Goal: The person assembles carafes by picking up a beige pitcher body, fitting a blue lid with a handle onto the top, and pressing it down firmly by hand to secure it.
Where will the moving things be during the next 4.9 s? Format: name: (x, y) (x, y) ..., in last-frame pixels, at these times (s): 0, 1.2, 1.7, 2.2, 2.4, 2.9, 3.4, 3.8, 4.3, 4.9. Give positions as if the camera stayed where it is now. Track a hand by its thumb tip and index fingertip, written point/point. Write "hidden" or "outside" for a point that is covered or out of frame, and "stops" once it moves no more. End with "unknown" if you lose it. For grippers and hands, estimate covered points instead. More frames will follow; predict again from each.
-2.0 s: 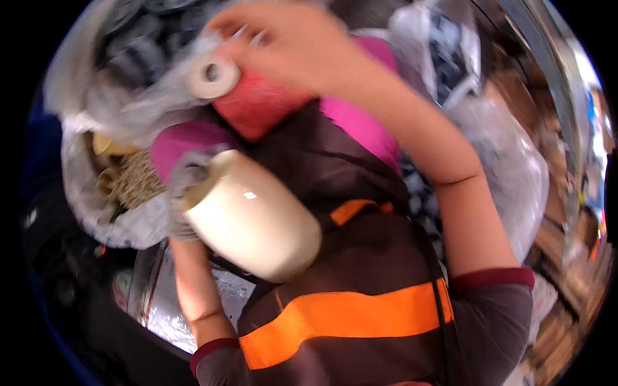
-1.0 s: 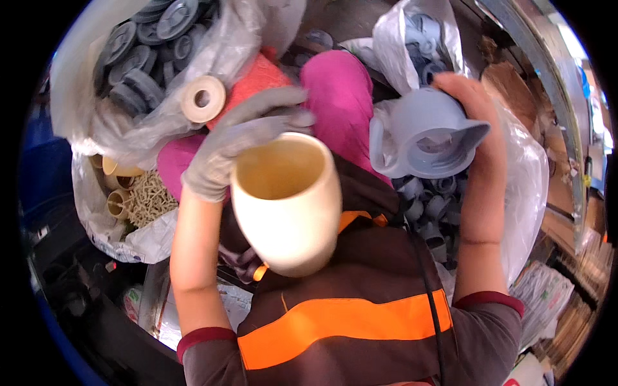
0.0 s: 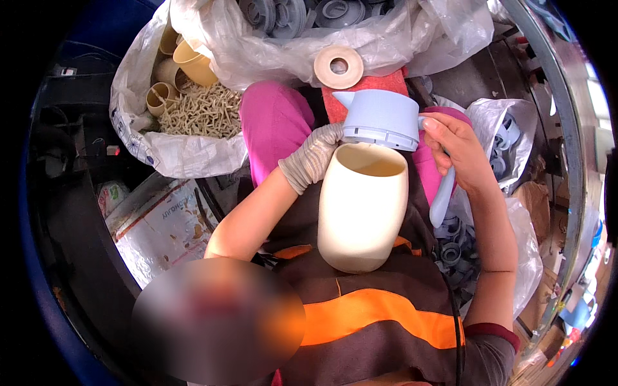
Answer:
beige pitcher body: (362, 207) (364, 220) (364, 220) (379, 213) (402, 197) (385, 114) (377, 110) (380, 117) (372, 109) (368, 156)
blue spouted lid with handle: (381, 120) (379, 150) (381, 148) (419, 156) (459, 144) (418, 83) (380, 67) (411, 93) (394, 90) (340, 91)
beige ring-shaped tapping tool: (338, 67) (338, 67) (338, 67) (344, 65) (341, 59) (397, 43) outside (400, 53) (399, 35) (342, 67)
left hand: (352, 127)/(370, 130) (373, 163)/(380, 139) (353, 155)/(366, 148) (362, 82)/(352, 45) (358, 71)/(340, 36) (417, 73)/(430, 19) unknown
right hand: (428, 119)/(414, 123) (416, 148)/(411, 158) (417, 147)/(419, 165) (458, 167)/(456, 185) (493, 165)/(483, 178) (415, 103)/(424, 79) (422, 115)/(436, 103) (420, 115)/(433, 102) (422, 113)/(435, 99) (383, 91)/(378, 90)

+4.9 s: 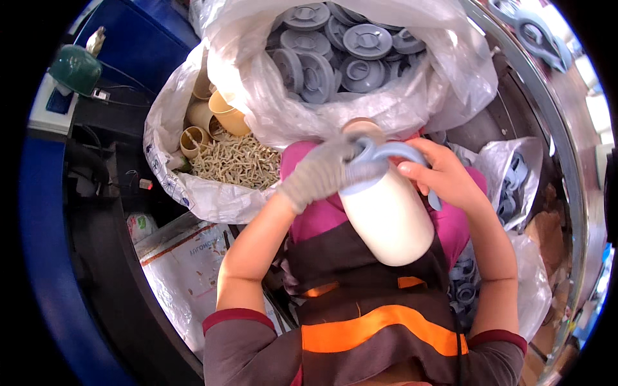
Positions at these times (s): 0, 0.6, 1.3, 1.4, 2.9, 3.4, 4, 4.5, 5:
beige pitcher body: (389, 217) (288, 186) (313, 182) (315, 178) hidden hidden hidden hidden hidden
blue spouted lid with handle: (367, 162) (229, 199) (255, 183) (251, 182) hidden hidden hidden hidden hidden
round gray-blue base cap: hidden (323, 81) (378, 173) (379, 168) hidden hidden hidden hidden hidden
beige pitcher body: hidden hidden hidden hidden (162, 299) (252, 303) (262, 321) (256, 305) (336, 290)
beige plastic sprue: hidden hidden hidden hidden hidden hidden hidden (279, 256) (347, 214)
left hand: (366, 166)/(371, 152) (215, 191)/(233, 183) (240, 178)/(262, 167) (238, 180)/(258, 168) (310, 194)/(309, 188) (248, 278)/(242, 281) (249, 301)/(248, 299) (253, 247)/(256, 230) (343, 207)/(340, 209)
right hand: (402, 164)/(398, 160) (325, 86)/(326, 67) (383, 184)/(380, 141) (383, 180)/(381, 139) unknown

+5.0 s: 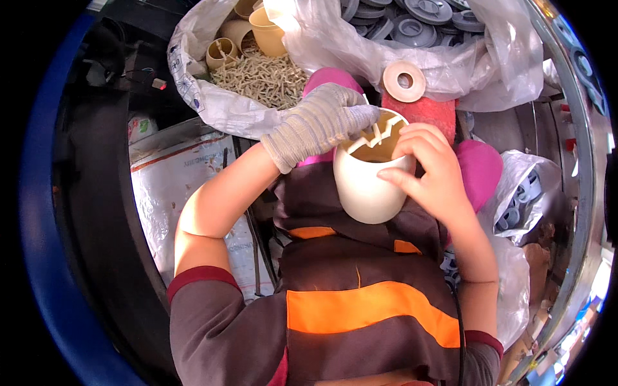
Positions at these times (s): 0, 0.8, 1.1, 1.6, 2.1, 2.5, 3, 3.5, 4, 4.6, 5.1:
beige pitcher body: (374, 172) (370, 195) (374, 203) (368, 214) (414, 181) (426, 206) (440, 212) (474, 219) (452, 195) (459, 173) (442, 164)
beige plastic sprue: (377, 135) (368, 138) (402, 139) (419, 159) hidden hidden hidden hidden hidden hidden hidden
blue spouted lid with handle: hidden hidden hidden hidden hidden hidden (417, 261) (510, 203) (439, 145) (432, 138) (427, 137)
left hand: (376, 123)/(369, 129) (388, 136)/(375, 163) (400, 185)/(400, 169) (389, 184)/(410, 174) (317, 43)/(302, 27) (396, 125)/(404, 146) (411, 148)/(420, 157) (461, 174)/(465, 172) (414, 151)/(427, 152) (393, 103)/(421, 125) (390, 101)/(417, 123)
right hand: (386, 175)/(403, 156) (408, 191)/(418, 180) (391, 209)/(406, 188) (390, 218)/(401, 203) (419, 187)/(425, 184) (467, 228)/(464, 234) (414, 271)/(418, 269) (502, 211)/(515, 212) (457, 184)/(466, 161) (477, 159)/(467, 148) (471, 156)/(462, 144)

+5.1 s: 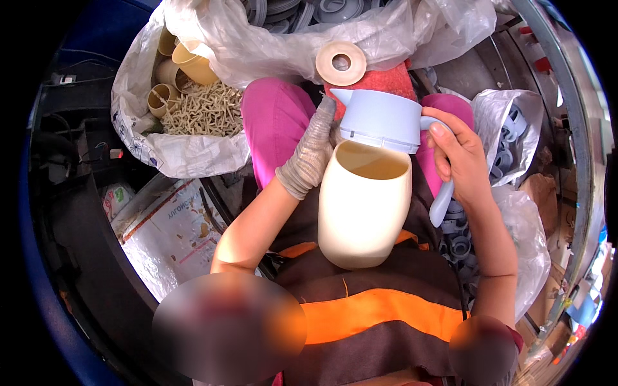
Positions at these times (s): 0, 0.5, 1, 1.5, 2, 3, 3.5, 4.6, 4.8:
beige ring-shaped tapping tool: (341, 63) (341, 63) (341, 63) (333, 43) (413, 44) (392, 1) hidden (335, 78) (335, 78)
beige pitcher body: (364, 204) (364, 209) (371, 224) (406, 126) (410, 112) (404, 113) (402, 149) (203, 56) (221, 54)
blue spouted lid with handle: (380, 120) (375, 138) (386, 157) (485, 88) (422, 87) (390, 63) (363, 89) (186, 141) (191, 137)
round gray-blue base cap: hidden hidden hidden hidden hidden hidden hidden outside (301, 41)
left hand: (325, 96)/(367, 105) (348, 136)/(374, 122) (363, 153)/(382, 137) (351, 55)/(329, 23) (421, 80)/(446, 30) (404, 22)/outside (355, 71)/(356, 66) (172, 146)/(194, 129) (178, 143)/(201, 127)
right hand: (436, 126)/(422, 113) (420, 138)/(414, 121) (431, 160)/(436, 180) (519, 132)/(504, 138) (422, 108)/(432, 85) (429, 114)/(439, 105) (417, 93)/(413, 93) outside (328, 58)/(309, 22)

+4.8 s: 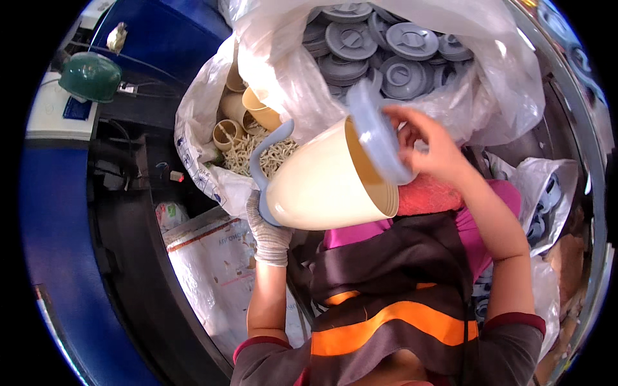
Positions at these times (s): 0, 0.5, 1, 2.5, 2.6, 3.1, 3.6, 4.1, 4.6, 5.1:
beige pitcher body: (328, 178) (380, 243) (437, 283) hidden hidden hidden hidden hidden hidden hidden
blue spouted lid with handle: (265, 191) (283, 189) (271, 203) hidden hidden hidden hidden hidden hidden hidden
round gray-blue base cap: (379, 133) (413, 203) (438, 200) hidden hidden hidden hidden hidden hidden hidden
clear plastic bag of lids: (526, 285) (526, 285) (526, 285) (526, 285) (526, 285) (478, 326) (478, 326) (485, 319) (501, 320) (501, 320)
left hand: (252, 195)/(274, 183) (271, 187)/(297, 178) (253, 219)/(272, 177) (398, 183)/(401, 186) (396, 186)/(399, 189) (398, 187)/(402, 188) (408, 191)/(410, 193) (409, 186)/(412, 190) (221, 189)/(225, 186) (186, 242)/(172, 242)
right hand: (400, 155)/(387, 113) (430, 224)/(426, 173) (444, 182)/(423, 167) (599, 205)/(602, 196) (541, 226)/(544, 218) (500, 342)/(526, 335) (496, 329)/(500, 326) (567, 310)/(567, 307) (536, 247)/(543, 235) (504, 222)/(504, 211)

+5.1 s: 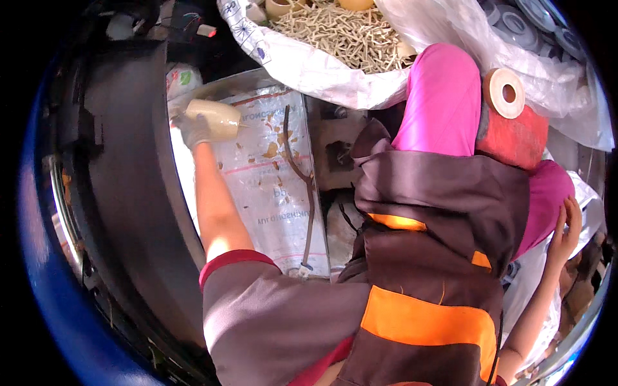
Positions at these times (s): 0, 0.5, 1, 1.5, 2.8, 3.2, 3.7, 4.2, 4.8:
beige pitcher body: (212, 120) (243, 125) (558, 148) (520, 250) (530, 233) (566, 262) (539, 231) (524, 223) (515, 226)
beige plastic sprue: hidden (248, 117) (548, 131) (519, 175) hidden hidden hidden hidden hidden
blue spouted lid with handle: hidden hidden hidden hidden (497, 256) (548, 271) (539, 152) (533, 148) (527, 161)
left hand: (197, 114)/(179, 113) (213, 143)/(220, 140) (412, 92)/(429, 105) (508, 236)/(511, 196) (527, 134)/(513, 157) (558, 186)/(553, 184) (527, 160)/(532, 154) (512, 103)/(523, 123) (514, 115)/(528, 144)
right hand: (563, 211)/(566, 201) (553, 188)/(554, 177) (514, 188)/(548, 167) (511, 222)/(521, 193) (501, 262)/(502, 263) (578, 250)/(566, 247) (529, 206)/(546, 183) (563, 177)/(550, 161) (553, 182)/(545, 171)

